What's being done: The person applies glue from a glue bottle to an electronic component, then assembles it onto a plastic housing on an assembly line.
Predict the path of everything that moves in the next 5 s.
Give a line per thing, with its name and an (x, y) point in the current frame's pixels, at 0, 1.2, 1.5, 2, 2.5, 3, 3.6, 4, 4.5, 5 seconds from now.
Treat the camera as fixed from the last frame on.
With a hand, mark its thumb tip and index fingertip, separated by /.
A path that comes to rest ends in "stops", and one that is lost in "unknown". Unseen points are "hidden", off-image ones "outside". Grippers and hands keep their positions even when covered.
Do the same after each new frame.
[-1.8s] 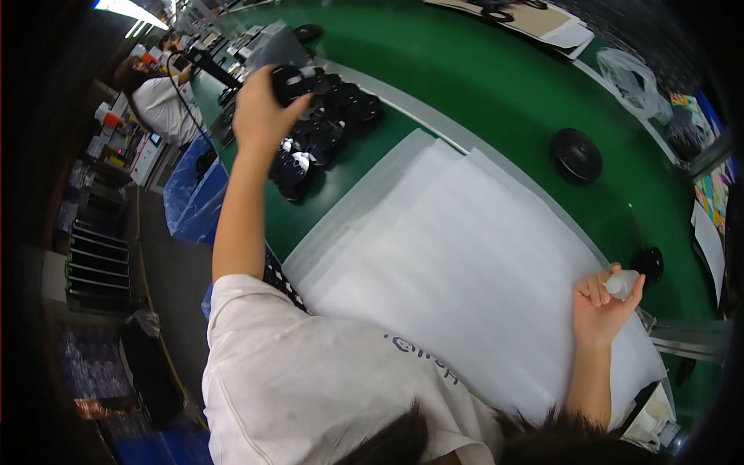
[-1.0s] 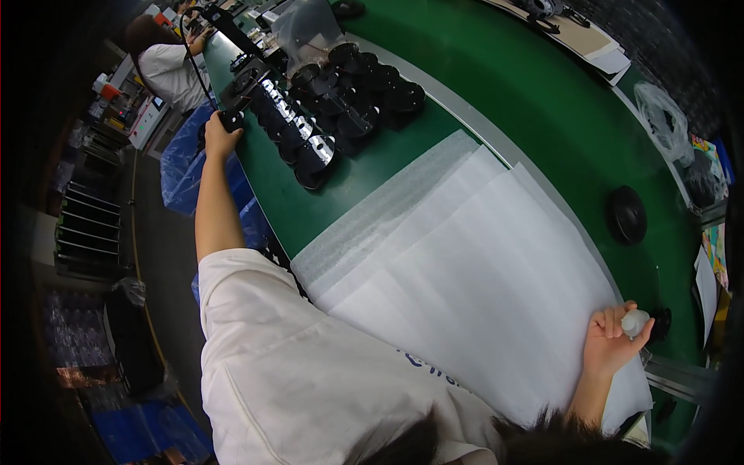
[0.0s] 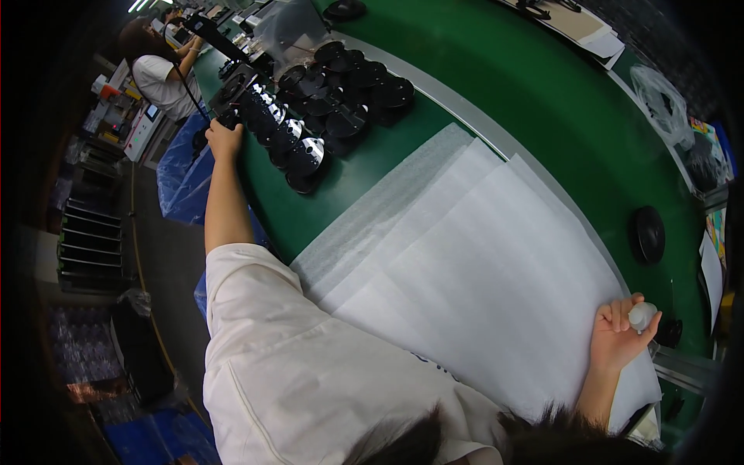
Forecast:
translucent glue bottle: hidden (639, 314) (641, 307) (639, 307) (637, 306) (640, 305) (637, 303) (633, 304) (641, 313) (643, 412)
black plastic gear assembly with wire: (228, 119) (227, 123) (227, 122) (213, 133) (211, 135) (213, 129) (235, 124) (197, 124) (607, 149) (614, 304)
left hand: (241, 124)/(216, 119) (238, 126)/(213, 139) (239, 125)/(215, 140) (226, 126)/(200, 142) (224, 126)/(205, 131) (225, 122)/(208, 128) (239, 138)/(228, 118) (213, 120)/(194, 125) (617, 189)/(581, 111) (583, 319)/(623, 288)

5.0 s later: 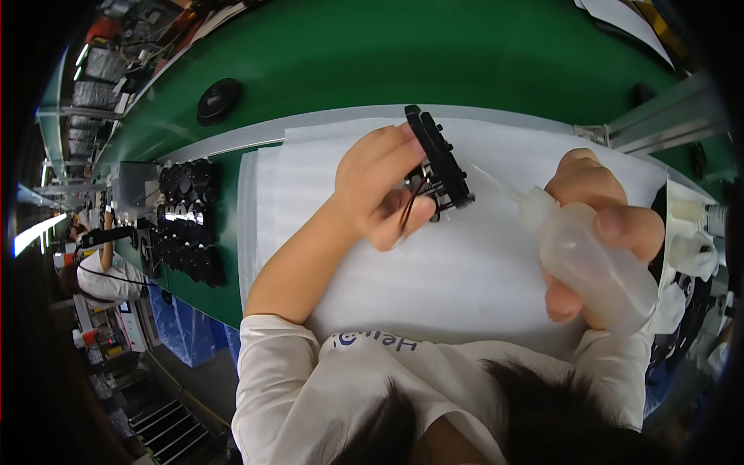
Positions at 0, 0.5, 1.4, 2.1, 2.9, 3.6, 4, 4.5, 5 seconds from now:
translucent glue bottle: (587, 258) (548, 271) (535, 295) (534, 292) (568, 178) (539, 116) stops
black plastic gear assembly with wire: (437, 163) (435, 183) (421, 174) (420, 178) (406, 75) (448, 56) stops
left hand: (431, 202)/(425, 141) (435, 233)/(438, 225) (414, 205)/(406, 154) (448, 226)/(386, 146) (429, 96)/(371, 62) (269, 192)/(210, 168) (237, 252)/(195, 262) (233, 252)/(192, 257) (223, 246)/(200, 257)
right hand: (544, 329)/(599, 217) (500, 325)/(552, 243) (491, 321)/(537, 275) (494, 320)/(543, 281) (572, 207)/(540, 162) (553, 92)/(522, 103) stops

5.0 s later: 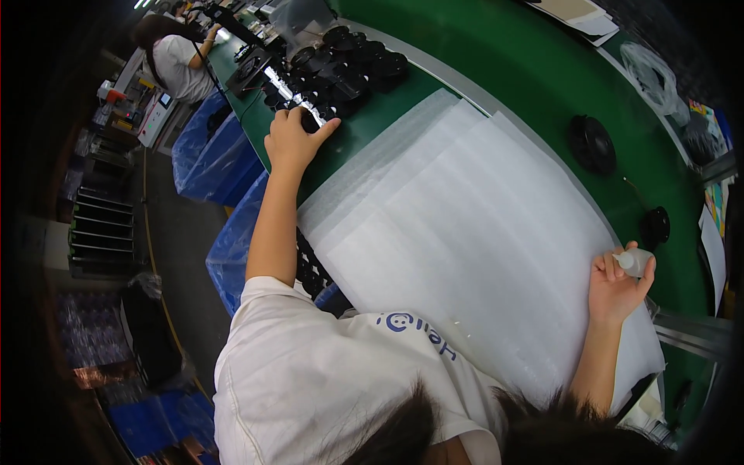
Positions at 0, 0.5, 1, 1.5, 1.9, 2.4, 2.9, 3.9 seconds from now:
translucent glue bottle: (635, 262) (633, 265) (645, 343) (626, 349) (623, 333) (597, 350) (596, 346) (612, 344)
black plastic gear assembly with wire: (312, 120) (317, 140) (607, 177) (589, 246) (585, 242) (586, 231) (572, 235) (582, 202)
left hand: (337, 126)/(304, 115) (334, 146)/(301, 144) (571, 214)/(587, 141) (542, 261)/(578, 224) (542, 263)/(574, 229) (550, 268)/(595, 216) (549, 276)/(568, 203) (577, 189)/(568, 174)
right hand: (652, 257)/(634, 246) (651, 263)/(632, 246) (629, 364)/(662, 296) (585, 370)/(643, 340) (586, 336)/(641, 313) (563, 336)/(617, 330) (556, 345)/(613, 337) (578, 343)/(626, 327)

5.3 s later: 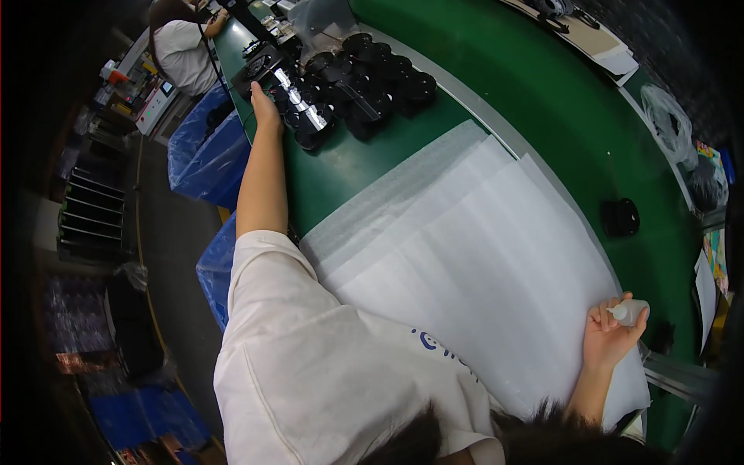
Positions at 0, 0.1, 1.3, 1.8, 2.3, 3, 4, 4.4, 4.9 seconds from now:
left hand: (252, 82)/(266, 81) (257, 77)/(268, 80) (271, 73)/(272, 79) (284, 94)/(271, 85) (285, 93)/(275, 87) (282, 92)/(275, 87) (283, 92)/(272, 80) (286, 95)/(282, 82) (282, 88)/(276, 78)

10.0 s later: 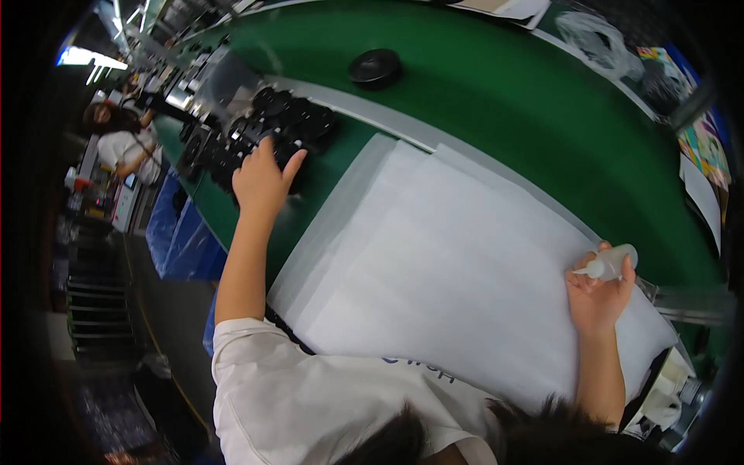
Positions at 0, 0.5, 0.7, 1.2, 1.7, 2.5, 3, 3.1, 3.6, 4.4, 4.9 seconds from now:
translucent glue bottle: (611, 263) (611, 262) (606, 264) (596, 249) (580, 239) (629, 309) (617, 372) (618, 370) (614, 376) (591, 384) (600, 375)
black plastic gear assembly with wire: (286, 159) (282, 150) (280, 154) (275, 183) (498, 143) (535, 201) (558, 263) (558, 265) (562, 268) (564, 258) (560, 267)
left hand: (303, 154)/(272, 146) (303, 146)/(265, 145) (300, 155)/(267, 147) (289, 191)/(279, 168) (481, 181)/(491, 112) (514, 230)/(539, 216) (535, 295)/(555, 285) (534, 298)/(548, 298) (537, 298)/(551, 304) (542, 300)/(571, 239) (547, 306)/(557, 228)
right hand: (632, 256)/(608, 247) (631, 254)/(607, 247) (626, 256)/(603, 251) (602, 243)/(585, 240) (585, 230)/(562, 232) (615, 308)/(623, 276) (570, 386)/(636, 354) (572, 384)/(634, 351) (573, 369)/(626, 349) (562, 384)/(602, 384) (568, 370)/(613, 365)

